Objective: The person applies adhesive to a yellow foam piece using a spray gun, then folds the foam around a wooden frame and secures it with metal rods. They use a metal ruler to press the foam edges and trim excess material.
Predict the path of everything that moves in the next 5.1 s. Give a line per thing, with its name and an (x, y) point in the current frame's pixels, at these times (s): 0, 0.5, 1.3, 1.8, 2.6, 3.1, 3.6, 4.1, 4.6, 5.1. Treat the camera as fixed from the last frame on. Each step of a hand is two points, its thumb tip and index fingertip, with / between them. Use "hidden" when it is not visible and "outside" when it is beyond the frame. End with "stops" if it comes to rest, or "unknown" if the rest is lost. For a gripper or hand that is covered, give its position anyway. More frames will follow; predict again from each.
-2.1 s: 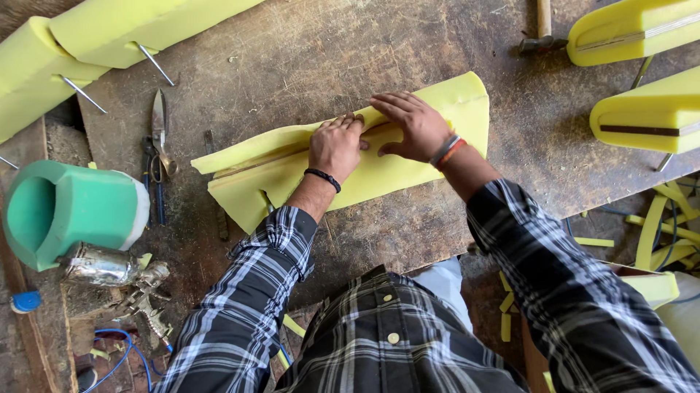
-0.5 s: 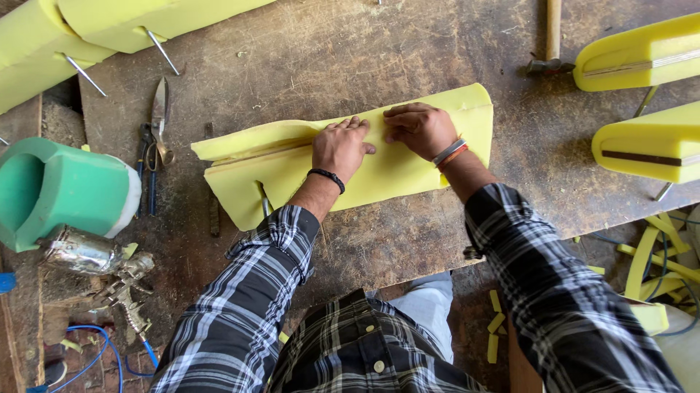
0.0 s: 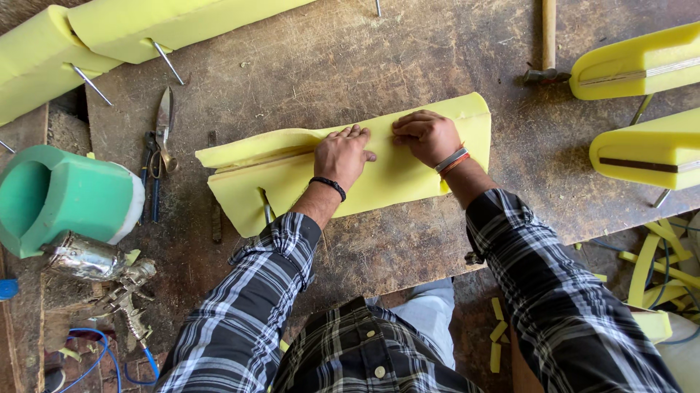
yellow foam-wrapped panel with two metal rods: (350, 164) (349, 165) (345, 170) (340, 174) (328, 170) (336, 168) (388, 160) (396, 162) (399, 158) (403, 156)
left hand: (373, 156)/(364, 133) (373, 155)/(364, 133) (374, 162)/(365, 139) (367, 163)/(358, 140) (349, 153)/(338, 129) (356, 158)/(349, 131) (238, 171)/(228, 141) (267, 167)/(266, 148) (265, 158)/(276, 157) (284, 166)/(285, 166)
right hand: (395, 139)/(395, 129) (405, 136)/(404, 127) (393, 146)/(422, 91) (430, 119)/(439, 87) (433, 133)/(426, 110) (427, 154)/(436, 112) (483, 137)/(493, 113) (295, 191)/(281, 124) (304, 176)/(294, 153) (304, 175)/(298, 153)

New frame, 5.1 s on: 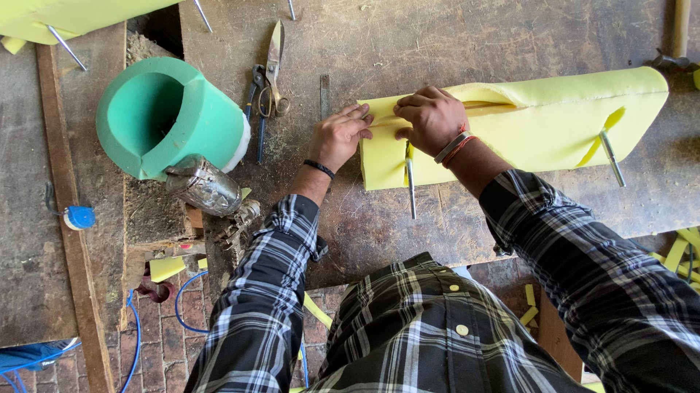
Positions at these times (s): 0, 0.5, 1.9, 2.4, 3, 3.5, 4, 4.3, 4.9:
yellow foam-wrapped panel with two metal rods: (510, 128) (509, 127) (503, 128) (502, 128) (501, 127) (494, 127) (492, 129) (491, 128) (485, 130)
left hand: (369, 126)/(370, 126) (385, 142)/(366, 89) (395, 144)/(380, 103) (404, 137)/(402, 99) (400, 128)/(397, 105) (410, 129)/(414, 99) (415, 133)/(414, 111) (414, 124)/(410, 120) (413, 128)/(415, 102)
right hand: (397, 136)/(397, 112) (397, 135)/(395, 111) (406, 149)/(392, 98) (416, 142)/(408, 109) (415, 139)/(409, 110) (430, 135)/(426, 110) (423, 131)/(420, 115) (418, 129)/(414, 119) (436, 139)/(429, 108)

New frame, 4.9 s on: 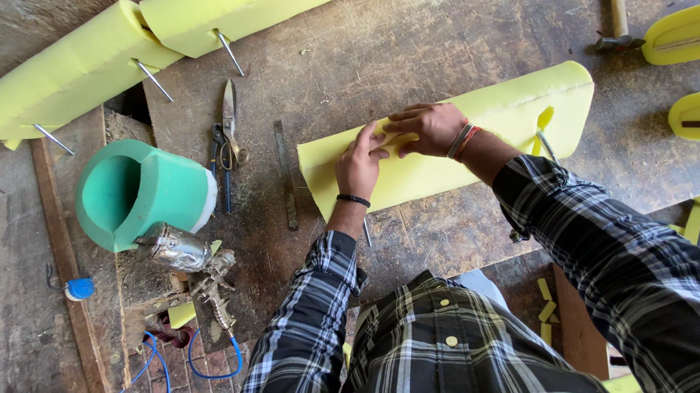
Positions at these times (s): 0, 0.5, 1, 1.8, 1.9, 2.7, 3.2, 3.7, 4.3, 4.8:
yellow foam-wrapped panel with two metal rods: (446, 140) (444, 140) (442, 139) (439, 144) (439, 143) (438, 145) (435, 145) (435, 145) (431, 145) (426, 145)
left hand: (379, 149)/(374, 126) (387, 152)/(384, 132) (395, 155)/(379, 116) (382, 145)/(381, 136) (386, 146)/(380, 132) (392, 148)/(393, 129) (391, 144)/(394, 131) (407, 148)/(398, 121) (407, 151)/(396, 128) (404, 142)/(408, 129)
right hand: (401, 156)/(388, 129) (399, 153)/(390, 136) (418, 153)/(407, 114) (404, 149)/(400, 129) (404, 149)/(402, 131) (406, 150)/(401, 136) (417, 150)/(413, 132) (416, 151)/(410, 135) (423, 149)/(420, 133) (422, 145)/(418, 130)

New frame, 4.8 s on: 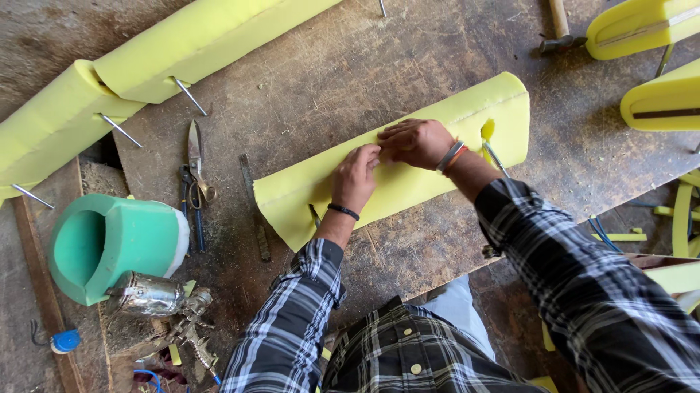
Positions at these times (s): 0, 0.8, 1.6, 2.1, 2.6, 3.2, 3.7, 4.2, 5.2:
yellow foam-wrapped panel with two metal rods: (394, 160) (394, 163) (394, 167) (393, 168) (386, 172) (389, 182) (403, 182) (423, 184) (430, 190)
left hand: (373, 160)/(374, 147) (385, 164)/(391, 145) (350, 152)/(328, 140) (353, 161)/(332, 152) (343, 171)/(323, 159) (375, 153)/(357, 149) (371, 162)/(349, 152) (321, 184)/(310, 186) (355, 243)/(321, 210)
right hand: (389, 162)/(383, 147) (402, 151)/(400, 144) (411, 144)/(410, 139) (361, 144)/(386, 143) (401, 128)/(423, 117) (440, 123)/(454, 111) (460, 122)/(467, 108) (463, 129)/(475, 114) (401, 180)/(413, 144)

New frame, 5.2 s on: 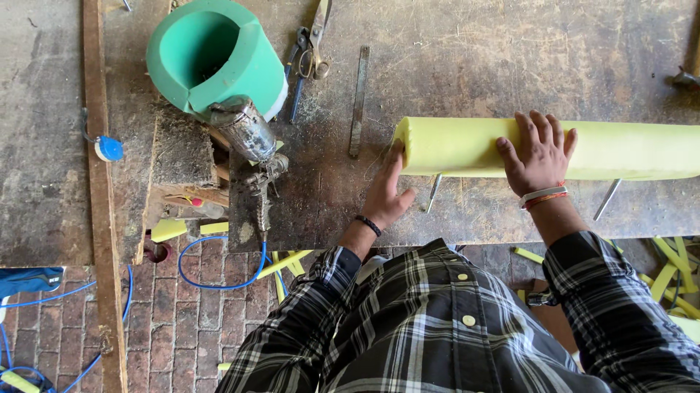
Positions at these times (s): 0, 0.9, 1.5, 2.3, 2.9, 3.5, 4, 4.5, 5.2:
long flat metal ruler-like blade: (359, 102) (356, 102) (411, 130) (407, 127) (403, 168) (407, 183) (404, 170) (397, 179) (435, 165)
left hand: (411, 186)/(394, 141) (352, 151)/(348, 147) (396, 208)/(401, 201) (418, 168)/(416, 165) (415, 164)/(412, 163) (414, 153)/(409, 152) (412, 152)/(409, 147) (372, 142)/(372, 137) (375, 144)/(363, 146)
right hand: (499, 140)/(519, 113) (450, 205)/(463, 184) (404, 201)/(410, 179) (425, 208)/(429, 190) (421, 247)/(427, 232) (423, 253)/(427, 237) (416, 211)/(418, 201) (411, 262)/(419, 242) (424, 252)/(439, 233)

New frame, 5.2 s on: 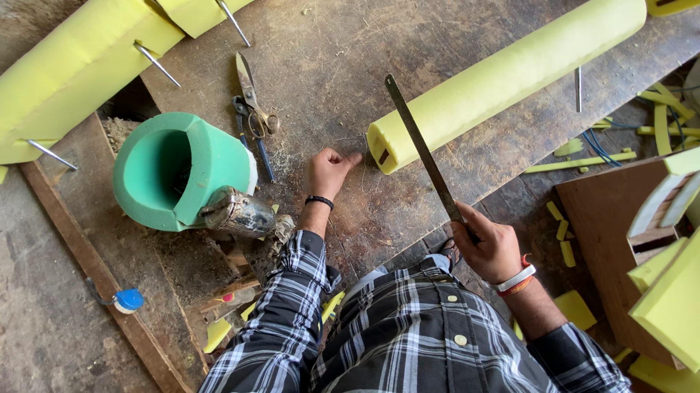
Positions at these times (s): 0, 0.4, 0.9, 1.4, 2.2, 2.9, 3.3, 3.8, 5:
yellow foam-wrapped panel with two metal rods: (510, 79) (510, 79) (510, 79) (510, 79) (524, 68) (534, 65) (546, 57) stops
long flat metal ruler-like blade: (423, 151) (428, 141) (506, 119) (571, 109) (546, 61) (508, 71) (482, 68) (472, 55) (485, 66)
left hand: (352, 156)/(342, 164) (348, 140)/(345, 141) (419, 119)/(418, 116) (484, 115)/(466, 113) (506, 110)/(471, 64) (512, 83)/(468, 56) (492, 77)/(478, 53) (497, 78)/(482, 55) (501, 75)/(485, 52)
right hand: (453, 225)/(456, 202) (461, 217)/(462, 193) (520, 195)/(522, 171) (577, 183)/(577, 164) (578, 106)/(563, 100) (537, 106)/(529, 113) (506, 115)/(510, 128) (501, 110)/(509, 123) (516, 122)/(528, 137)

